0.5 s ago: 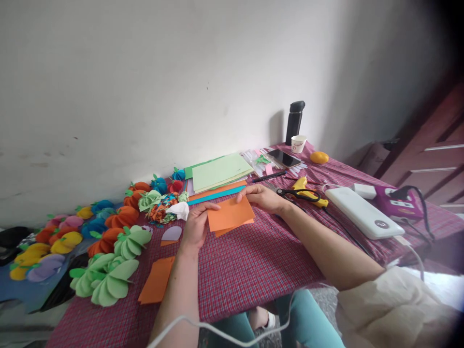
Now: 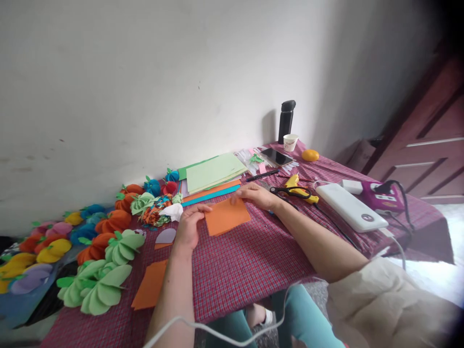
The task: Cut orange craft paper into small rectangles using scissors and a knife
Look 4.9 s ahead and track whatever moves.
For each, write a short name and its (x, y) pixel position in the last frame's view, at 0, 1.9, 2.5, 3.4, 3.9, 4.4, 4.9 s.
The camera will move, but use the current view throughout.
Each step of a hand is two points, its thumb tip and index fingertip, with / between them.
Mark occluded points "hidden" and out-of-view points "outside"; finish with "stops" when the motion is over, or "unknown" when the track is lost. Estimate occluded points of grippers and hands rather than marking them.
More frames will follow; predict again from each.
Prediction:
folded orange paper sheet: (228, 217) (230, 225) (231, 214) (230, 220) (235, 223) (235, 222) (235, 229)
right hand: (238, 193)/(234, 202) (229, 208)/(231, 211) (230, 199)/(233, 203) (229, 204)/(231, 206) (231, 208)/(233, 211) (231, 206)/(232, 209) (230, 213)/(230, 215)

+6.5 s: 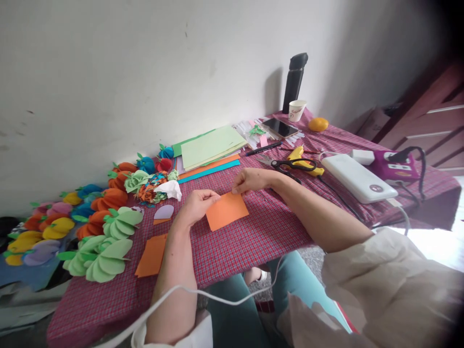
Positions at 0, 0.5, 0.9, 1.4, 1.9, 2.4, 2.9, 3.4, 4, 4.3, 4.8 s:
folded orange paper sheet: (227, 211) (227, 213) (228, 218) (239, 202) (226, 210) (228, 224) (232, 229) (231, 223) (232, 221) (232, 221) (235, 225)
left hand: (220, 197)/(220, 202) (220, 199)/(221, 204) (224, 202)/(223, 208) (208, 190)/(208, 198) (219, 195)/(221, 199) (226, 196)/(225, 186) (239, 211)/(245, 198) (213, 208)/(214, 200) (210, 219)/(221, 215) (209, 217)/(219, 213) (215, 221)/(224, 219)
right hand: (235, 194)/(236, 197) (232, 194)/(229, 196) (233, 202)/(233, 205) (244, 190)/(246, 192) (237, 207)/(238, 209) (251, 233)/(249, 234) (249, 248)/(238, 233) (253, 248)/(242, 233) (233, 255)/(236, 230) (238, 237)/(239, 238) (252, 237)/(246, 237)

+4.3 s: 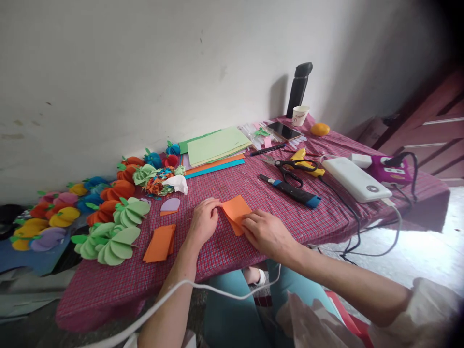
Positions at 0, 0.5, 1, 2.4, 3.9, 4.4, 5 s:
folded orange paper sheet: (236, 214) (240, 217) (245, 218) hidden (232, 195) (236, 176) (247, 199)
left hand: (215, 209)/(224, 206) (220, 212)/(229, 211) (227, 216)/(239, 211) unknown
right hand: (242, 228)/(243, 229) (255, 227)/(250, 228) (257, 217)/(256, 209) (246, 170)/(245, 175) (249, 189)/(249, 193) (253, 175)/(253, 181) (250, 185)/(250, 190)

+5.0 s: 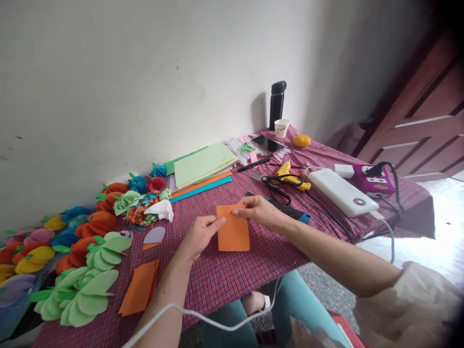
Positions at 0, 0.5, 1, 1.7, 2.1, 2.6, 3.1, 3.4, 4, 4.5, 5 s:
folded orange paper sheet: (233, 228) (236, 249) (245, 235) (234, 285) (216, 285) (220, 264) (223, 270) (223, 267) (214, 259) (213, 261) (218, 266)
blue and black utility knife: (286, 210) (286, 210) (286, 210) (286, 210) (286, 210) (286, 210) (276, 210) (271, 221) stops
left hand: (226, 220)/(228, 228) (231, 233)/(227, 246) (221, 235)/(225, 236) (213, 269)/(217, 266) (207, 256)/(208, 257) (217, 237)/(218, 225) (206, 263)/(216, 248) (217, 278)/(225, 260) (262, 308)/(244, 261) (265, 317)/(245, 266) (238, 306)/(228, 272)
right hand: (233, 214)/(236, 217) (229, 226)/(232, 228) (252, 211)/(254, 213) (224, 261)/(229, 264) (245, 270)/(252, 276) (272, 229)/(268, 217) (278, 219)/(276, 207) (275, 228)/(269, 216) (229, 250)/(217, 247) (226, 245)/(214, 242) (253, 260)/(233, 261)

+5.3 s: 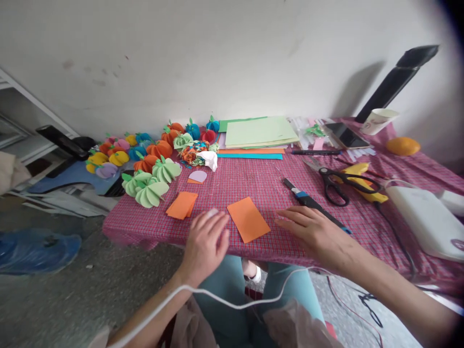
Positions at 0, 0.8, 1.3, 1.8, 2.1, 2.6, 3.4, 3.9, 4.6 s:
blue and black utility knife: (313, 205) (313, 205) (313, 205) (313, 205) (313, 205) (307, 200) (310, 229) (294, 270) (278, 261)
left hand: (228, 235)/(233, 219) (221, 218)/(224, 208) (231, 218)/(227, 202) (223, 220)/(224, 202) (225, 246)/(239, 235) (226, 225)/(242, 215) (231, 240)/(253, 226) (235, 230)/(242, 233) (231, 219)/(245, 217)
right hand: (294, 232)/(272, 224) (268, 232)/(256, 225) (253, 214)/(249, 198) (253, 214)/(246, 201) (253, 215)/(245, 201) (301, 202)/(301, 187) (311, 235)/(298, 215) (296, 275)/(274, 255) (275, 263)/(263, 247)

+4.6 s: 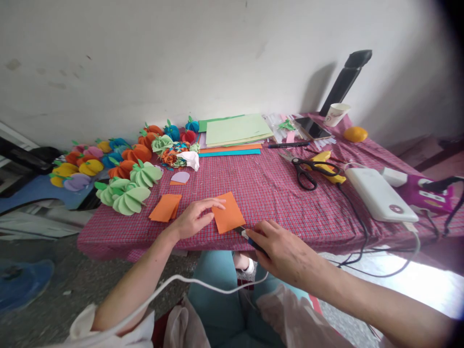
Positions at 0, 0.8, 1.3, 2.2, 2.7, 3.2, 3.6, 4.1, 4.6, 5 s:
blue and black utility knife: (258, 246) (264, 244) (266, 240) (265, 234) (260, 231) (262, 228) (258, 225) (259, 223) (253, 218) (256, 218)
left hand: (214, 214)/(227, 210) (234, 226)/(238, 205) stops
right hand: (256, 248)/(245, 236) (264, 244)/(250, 233) (266, 242)/(252, 230) (266, 236)/(250, 223) (259, 232)/(246, 220) (261, 230)/(248, 216) (258, 226)/(245, 217) (259, 225)/(248, 214) (253, 220)/(242, 211) (257, 220)/(246, 211)

